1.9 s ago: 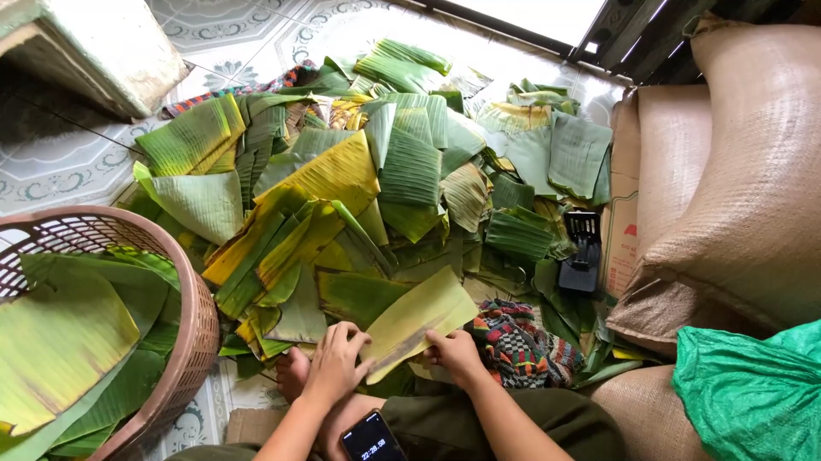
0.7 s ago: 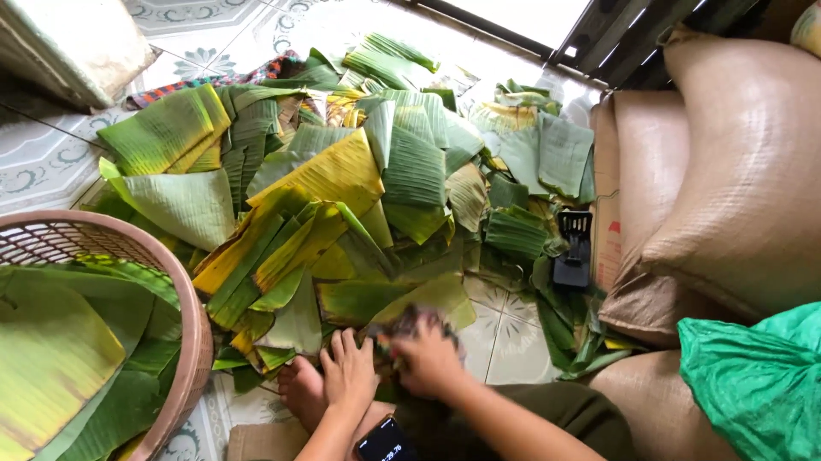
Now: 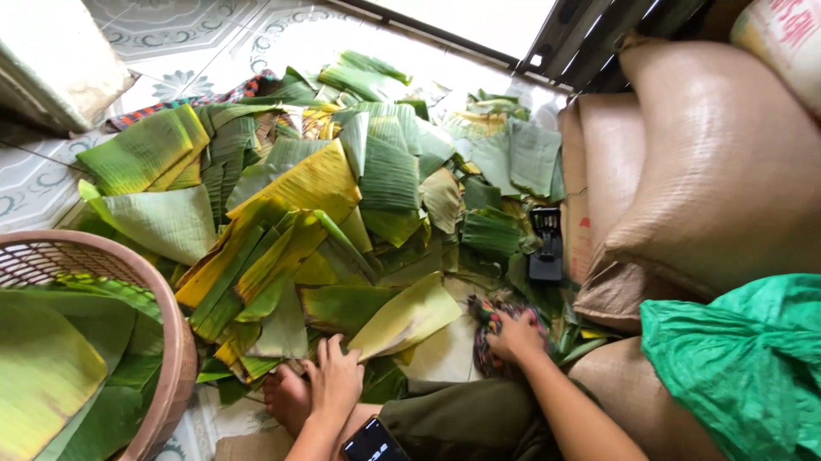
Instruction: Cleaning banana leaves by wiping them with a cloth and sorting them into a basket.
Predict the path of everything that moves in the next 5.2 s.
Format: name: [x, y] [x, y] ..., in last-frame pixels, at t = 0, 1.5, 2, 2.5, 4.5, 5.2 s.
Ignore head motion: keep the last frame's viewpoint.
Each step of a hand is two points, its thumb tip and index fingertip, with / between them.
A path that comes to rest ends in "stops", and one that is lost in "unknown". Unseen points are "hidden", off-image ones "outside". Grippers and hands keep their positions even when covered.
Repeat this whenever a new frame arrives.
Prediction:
multicolored knitted cloth: [503, 333] [494, 337] [497, 335] [499, 328] [364, 349] [519, 338]
yellow banana leaf piece: [405, 319] [252, 342] [54, 371] stops
dark green ribbed banana leaf piece: [389, 177] [389, 177] [389, 177] [395, 140] [404, 322] [385, 324]
left hand: [359, 368]/[357, 356] [212, 417]/[209, 410] [253, 331]/[263, 343] [377, 176]/[378, 190] [369, 359]/[368, 371] [339, 346]/[332, 363]
right hand: [487, 334]/[497, 311] [475, 353]/[488, 327] [467, 356]/[480, 331] [465, 351]/[478, 324] [385, 352]/[374, 330] [501, 349]/[496, 328]

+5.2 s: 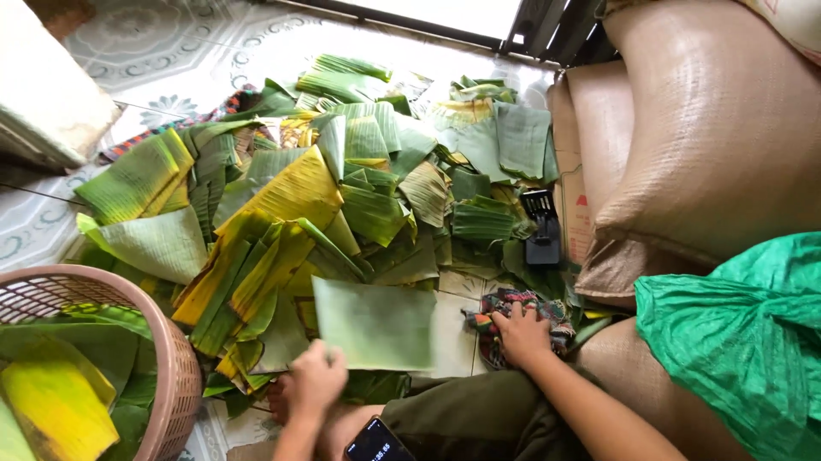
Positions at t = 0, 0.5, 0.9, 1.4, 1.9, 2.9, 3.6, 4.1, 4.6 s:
multicolored knitted cloth: [520, 325] [507, 318] [402, 346] [381, 303] [448, 326] [510, 327] [507, 325] stops
dark green ribbed banana leaf piece: [375, 324] [338, 306] [351, 305] [324, 308] [349, 312] [39, 411] stops
small lime-green banana leaf piece: [373, 214] [373, 214] [373, 214] [373, 214] [373, 214] [373, 214] [366, 180] [290, 246] [305, 305]
green banana leaf piece with yellow edge: [362, 321] [362, 321] [362, 321] [362, 321] [362, 321] [362, 321] [362, 321] [362, 321] [401, 319]
left hand: [336, 349]/[330, 366] [347, 365]/[359, 345] [358, 368]/[360, 351] [370, 369]/[359, 351] [379, 359]/[347, 326] unknown
right hand: [503, 338]/[496, 318] [494, 319]/[501, 300] [397, 357]/[380, 334] [363, 315]/[365, 304] [427, 354]/[422, 324] [479, 342]/[488, 316] [474, 338]/[484, 309] stops

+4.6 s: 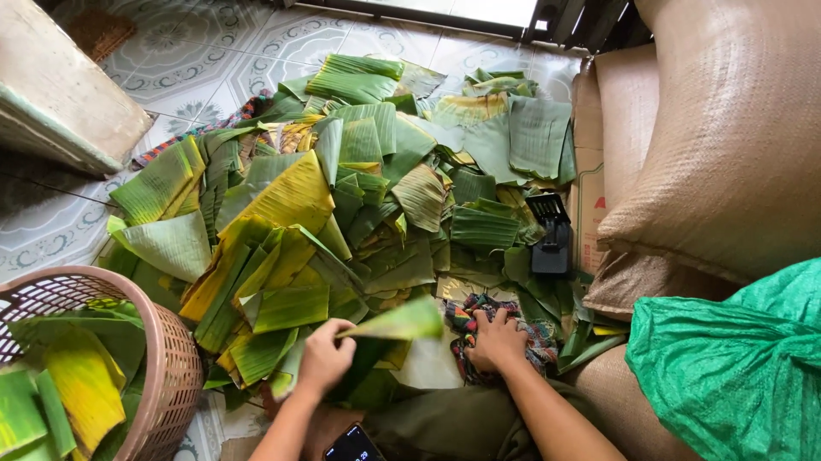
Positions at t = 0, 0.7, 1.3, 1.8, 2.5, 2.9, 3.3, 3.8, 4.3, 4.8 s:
multicolored knitted cloth: [500, 336] [492, 334] [416, 319] [419, 322] [387, 287] [408, 299] [482, 317] [438, 315] [500, 336] [498, 345]
green banana leaf piece with yellow edge: [391, 325] [388, 338] [382, 351] [382, 351] [390, 338] [394, 338] [403, 320] [411, 358] [326, 329] [60, 432]
torn pale banana leaf scrap: hidden hidden hidden [228, 310] [232, 334] stops
left hand: [349, 342]/[356, 332] [361, 365]/[349, 380] [376, 393]/[353, 405] [289, 336]/[262, 317] [370, 341]/[365, 344] [368, 336]/[360, 357] [354, 343]/[362, 331] [371, 373]/[375, 374] [228, 376]/[233, 383] outside
right hand: [464, 348]/[480, 318] [469, 336]/[482, 309] [402, 329]/[411, 299] [404, 329]/[414, 299] [406, 309]/[415, 289] [415, 311]/[428, 300] [461, 325]/[458, 312] [416, 336]/[421, 310] [474, 349]/[481, 315] [405, 379]/[412, 345]

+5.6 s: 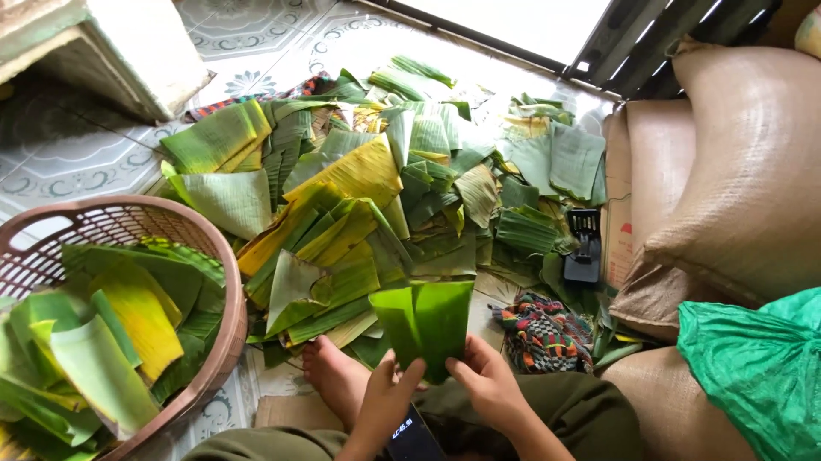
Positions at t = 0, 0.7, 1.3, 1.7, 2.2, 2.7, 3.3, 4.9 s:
multicolored knitted cloth: [541, 336] [541, 336] [544, 324] [500, 267] [434, 312] [551, 325] [498, 270] [540, 326]
broad green banana leaf piece: [423, 327] [458, 337] [441, 297] [428, 300] [464, 292] [488, 269] [437, 311] [198, 285]
left hand: [420, 359]/[419, 338] [418, 363]/[408, 350] [390, 346]/[378, 359] [393, 342]/[381, 352] [388, 345]/[382, 352] [431, 296]/[443, 280] [383, 359]/[391, 361] [380, 262]/[376, 266]
right hand: [447, 358]/[438, 345] [469, 370]/[465, 348] [512, 346]/[528, 309] [487, 299]/[476, 273] [430, 332]/[421, 307] [526, 319]/[547, 305] [481, 297]/[479, 294] [504, 341]/[521, 310]

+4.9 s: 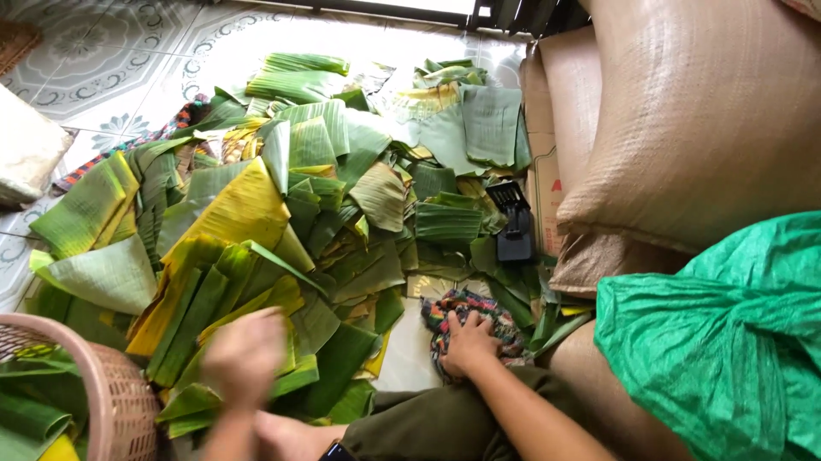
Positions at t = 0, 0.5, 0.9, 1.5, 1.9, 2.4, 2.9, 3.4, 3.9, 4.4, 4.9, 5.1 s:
multicolored knitted cloth: [470, 330] [462, 328] [455, 324] [453, 326] [453, 323] [455, 324] [450, 320] [468, 320] [466, 319] [465, 321] [469, 319] [470, 316]
stack of large yellow-edged banana leaves: [366, 271] [366, 265] [364, 253] [353, 256] [368, 298] [377, 274] [353, 255] [299, 288] [288, 332] [279, 333] [231, 319] [231, 319]
rectangular green banana leaf piece: hidden hidden hidden hidden hidden hidden hidden [209, 250] [169, 346] [182, 349] [189, 339] [192, 332]
left hand: [266, 319]/[266, 323] [410, 231]/[397, 243] [398, 202]/[392, 206] [326, 229]/[323, 234] [368, 280]/[371, 278] [383, 302]/[389, 276] [329, 250]/[330, 254] [144, 246]/[118, 260] [295, 342]/[258, 296] [316, 399]/[294, 369] [251, 404]/[212, 366] [224, 395]/[222, 374]
right hand: [438, 355]/[454, 312] [428, 356]/[444, 312] [420, 351]/[434, 309] [414, 350]/[431, 308] [412, 349]/[430, 307] [413, 347]/[431, 308] [413, 346]/[426, 303] [420, 339]/[432, 310] [431, 351]/[431, 320] [426, 351]/[431, 327] [428, 330]/[442, 314] [430, 329]/[444, 313]

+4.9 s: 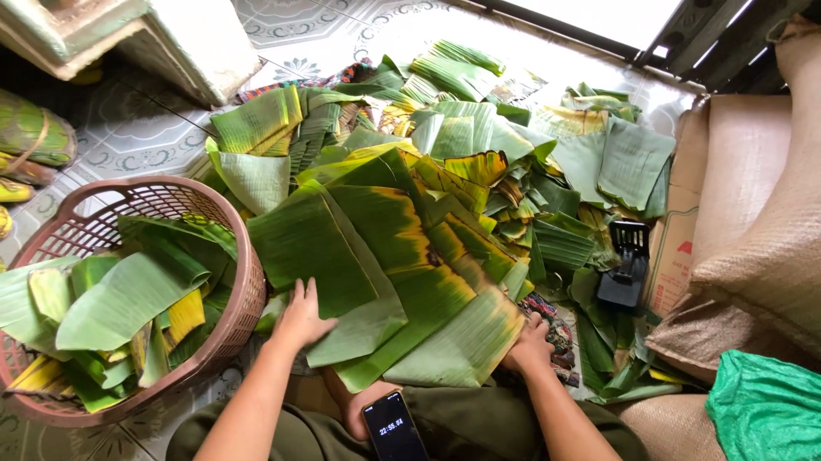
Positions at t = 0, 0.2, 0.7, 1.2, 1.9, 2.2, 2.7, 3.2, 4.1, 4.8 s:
multicolored knitted cloth: [549, 338] [550, 336] [528, 306] [499, 267] [539, 335] [553, 345] [544, 313] [552, 309] [557, 343] [562, 348]
rectangular green banana leaf piece: [308, 254] [309, 250] [518, 292] [421, 291] [443, 295] [435, 310] [429, 329] [411, 316] [428, 322] [87, 284]
left hand: [334, 327]/[316, 283] [315, 310]/[317, 294] [430, 280]/[434, 284] [386, 321]/[386, 331] [383, 303]/[382, 309] [368, 308]/[395, 297] [401, 342]/[374, 342] [379, 314]/[369, 311] [381, 318]/[371, 319] [226, 254]/[227, 246]
right hand: [504, 332]/[522, 323] [506, 332]/[524, 323] [516, 315]/[535, 313] [477, 297]/[491, 280] [514, 336]/[532, 314] [529, 342]/[544, 322] [545, 306]/[570, 296] [555, 303]/[581, 288] [522, 353]/[530, 321] [520, 362]/[539, 330]

